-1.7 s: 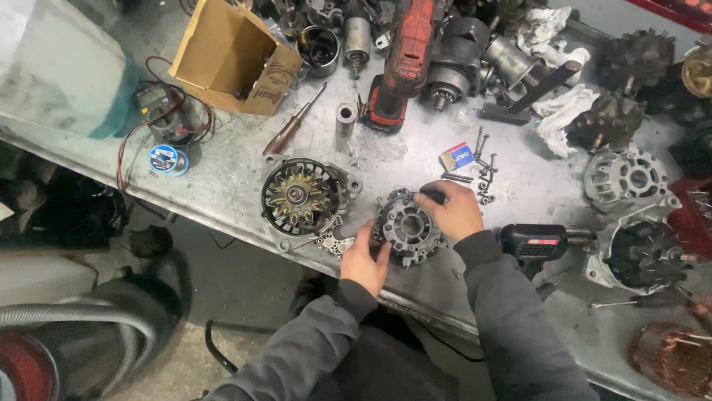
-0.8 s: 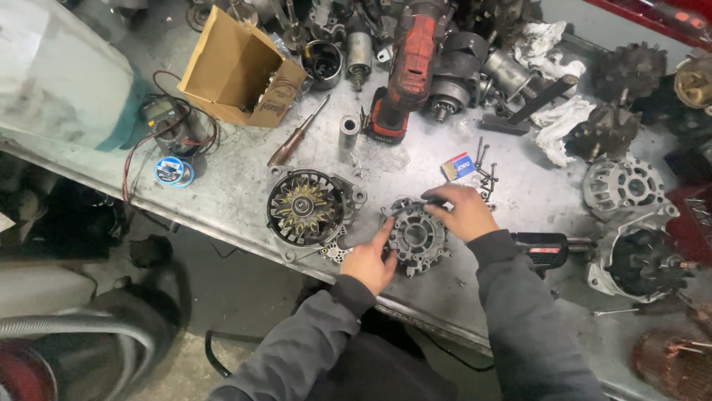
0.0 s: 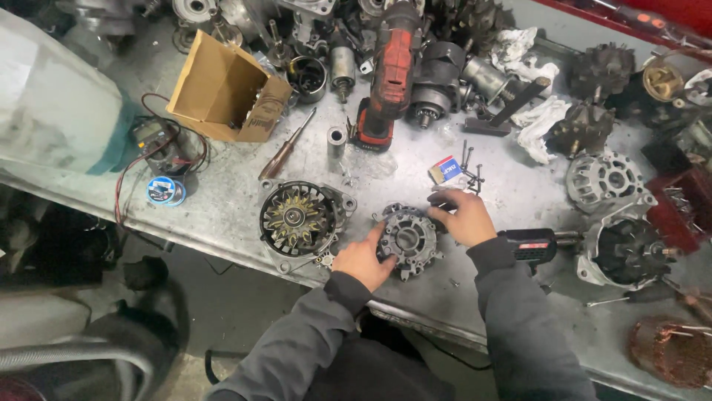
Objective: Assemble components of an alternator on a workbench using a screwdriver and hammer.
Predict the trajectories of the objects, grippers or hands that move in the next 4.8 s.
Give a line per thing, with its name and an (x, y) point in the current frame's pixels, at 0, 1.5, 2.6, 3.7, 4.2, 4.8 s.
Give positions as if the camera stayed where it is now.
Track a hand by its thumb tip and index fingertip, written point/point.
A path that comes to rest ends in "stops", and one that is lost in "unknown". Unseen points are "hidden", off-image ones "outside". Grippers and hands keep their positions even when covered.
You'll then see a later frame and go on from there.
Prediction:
perforated rectifier plate: (326, 258) (369, 296) (413, 248) (404, 241) stops
left hand: (394, 259)/(380, 221) (374, 341)/(375, 315) (394, 282)/(388, 269) (390, 269)/(386, 264) (393, 269)/(373, 252) (391, 265)/(385, 251)
right hand: (430, 211)/(432, 198) (388, 295)/(386, 285) (421, 236)/(441, 219) (408, 253)/(417, 220) (413, 263)/(413, 230) (414, 266)/(410, 246)

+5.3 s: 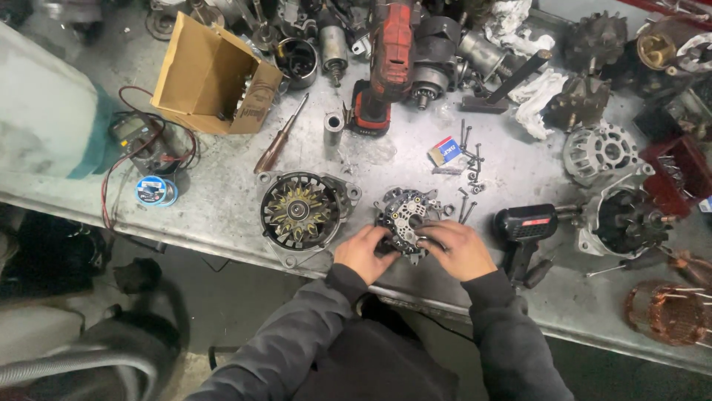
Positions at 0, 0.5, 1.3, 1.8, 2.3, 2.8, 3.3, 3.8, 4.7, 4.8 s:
silver alternator rear housing: (406, 222) (409, 221) (409, 223) (410, 223) (410, 220) (421, 224) (424, 232) stops
perforated rectifier plate: (406, 219) (408, 219) (410, 222) (411, 222) (412, 218) (419, 224) (424, 231) stops
left hand: (398, 255)/(388, 235) (401, 253)/(398, 235) (393, 250)/(384, 217) (397, 235)/(391, 223) (399, 247)/(395, 230) (411, 261)/(409, 225) (419, 269)/(417, 227) (427, 264)/(426, 232) (425, 262)/(422, 229) (424, 262)/(411, 222)
right hand: (421, 245)/(421, 232) (419, 243)/(418, 230) (424, 220)/(432, 197) (411, 228)/(423, 203) (411, 224)/(422, 193) (491, 227)/(510, 204) (474, 279)/(474, 270) (450, 211)/(451, 205) (429, 214)/(432, 203) (433, 215)/(437, 202)

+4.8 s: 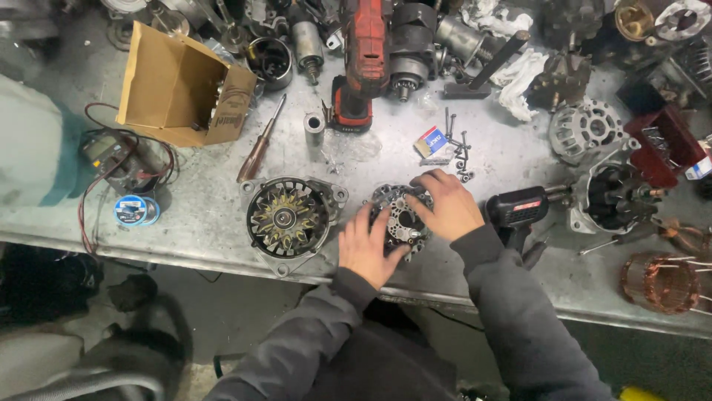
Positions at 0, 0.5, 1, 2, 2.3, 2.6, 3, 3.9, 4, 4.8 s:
silver alternator rear housing: (400, 219) (402, 222) (411, 264) (422, 278) (408, 279) (413, 291) (420, 296) (405, 301) (399, 300) (351, 281)
perforated rectifier plate: (400, 219) (405, 224) (435, 276) (448, 290) (432, 286) (432, 295) (428, 300) (416, 311) (407, 303) (350, 285)
left hand: (406, 250)/(388, 211) (384, 224)/(377, 219) (420, 309)/(416, 281) (436, 348)/(428, 300) (414, 315)/(416, 281) (407, 303)/(412, 274) (398, 300)/(404, 270) (408, 316)/(403, 275) (400, 314)/(396, 273) (336, 285)/(334, 252)
right hand: (410, 202)/(413, 188) (416, 218)/(434, 194) (446, 286)/(463, 233) (444, 314)/(461, 273) (444, 301)/(452, 267) (441, 286)/(465, 244) (424, 301)/(435, 245) (431, 294)/(439, 273) (457, 268)/(468, 245) (520, 253)/(535, 242)

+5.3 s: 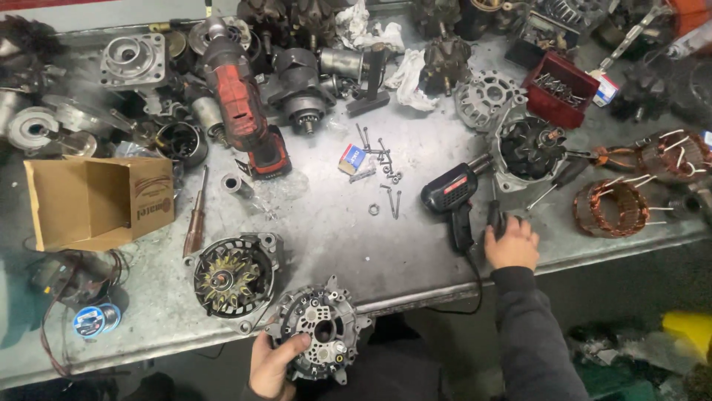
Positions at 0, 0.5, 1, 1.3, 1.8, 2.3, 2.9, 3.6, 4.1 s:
silver alternator rear housing: (318, 331) (309, 340) (295, 338) (311, 323) (324, 320) (317, 313) (287, 320) (308, 331) (319, 337)
perforated rectifier plate: (318, 335) (309, 345) (296, 341) (316, 327) (330, 322) (324, 315) (295, 324) (314, 337) (325, 344)
brown wooden-handled screwdriver: (197, 217) (197, 217) (197, 217) (197, 217) (197, 217) (197, 217) (197, 217) (188, 226) (345, 214)
short steel screw: hidden (393, 184) (372, 273) (354, 352) (360, 345) (350, 335) hidden hidden hidden
left hand: (305, 342)/(299, 310) (296, 350)/(290, 320) (285, 354)/(277, 323) (306, 333)/(294, 303) (321, 328)/(310, 299) (324, 326)/(303, 302) (292, 338)/(270, 310) unknown
right hand: (488, 230)/(510, 216) (391, 185)/(399, 183) (371, 244)/(370, 239) (365, 356)/(363, 351) (368, 348)/(367, 346) (353, 345)/(357, 328) (332, 329)/(345, 316) (178, 220)/(171, 220) (301, 258)/(298, 233)

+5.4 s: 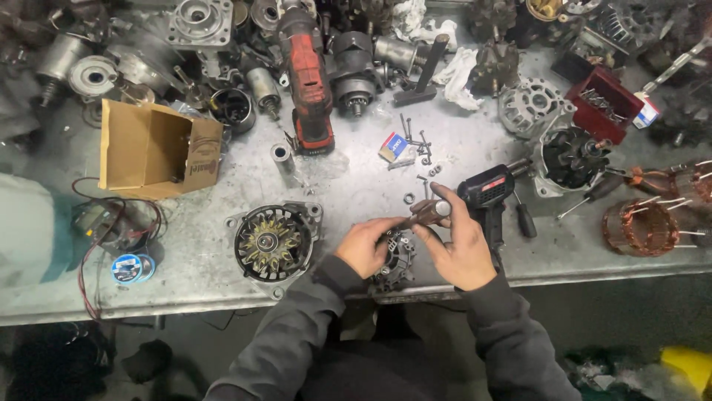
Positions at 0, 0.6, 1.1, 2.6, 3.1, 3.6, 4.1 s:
brown wooden-handled screwdriver: (421, 216) (417, 226) (406, 224) (378, 218) (392, 213) (407, 211) (404, 204)
left hand: (382, 243)/(403, 218) (403, 242)/(404, 220) (412, 236)/(413, 221) (385, 229)/(399, 217) (396, 232)/(398, 221) (400, 228)/(411, 195) (410, 228)/(404, 198)
right hand: (417, 228)/(435, 184) (413, 231)/(429, 197) (426, 252)/(461, 246) unknown

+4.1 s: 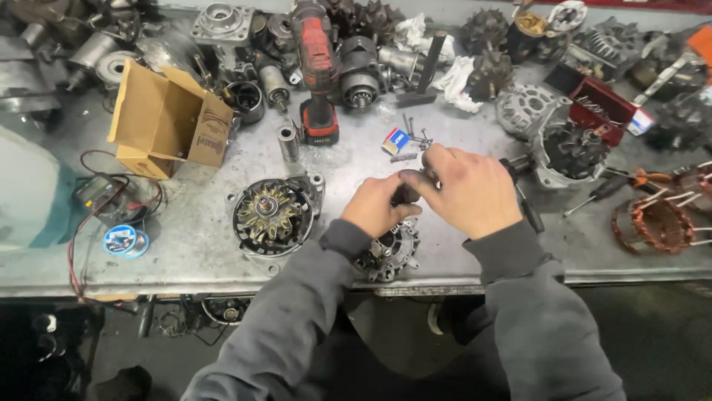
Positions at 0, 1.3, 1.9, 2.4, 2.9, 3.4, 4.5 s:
brown wooden-handled screwdriver: (413, 187) (414, 191) (415, 172) (427, 182) (417, 192) (415, 185) (420, 178)
left hand: (419, 214)/(413, 186) (393, 241)/(375, 220) (308, 319)/(290, 286) (421, 213)/(413, 200) (415, 213)/(418, 194) (413, 214)/(411, 197) (440, 176)/(428, 146)
right hand: (410, 182)/(431, 166) (404, 196)/(414, 157) (401, 182)/(415, 144) (422, 198)/(426, 150) (416, 201)/(418, 166) (426, 194)/(427, 150) (411, 207)/(412, 176)

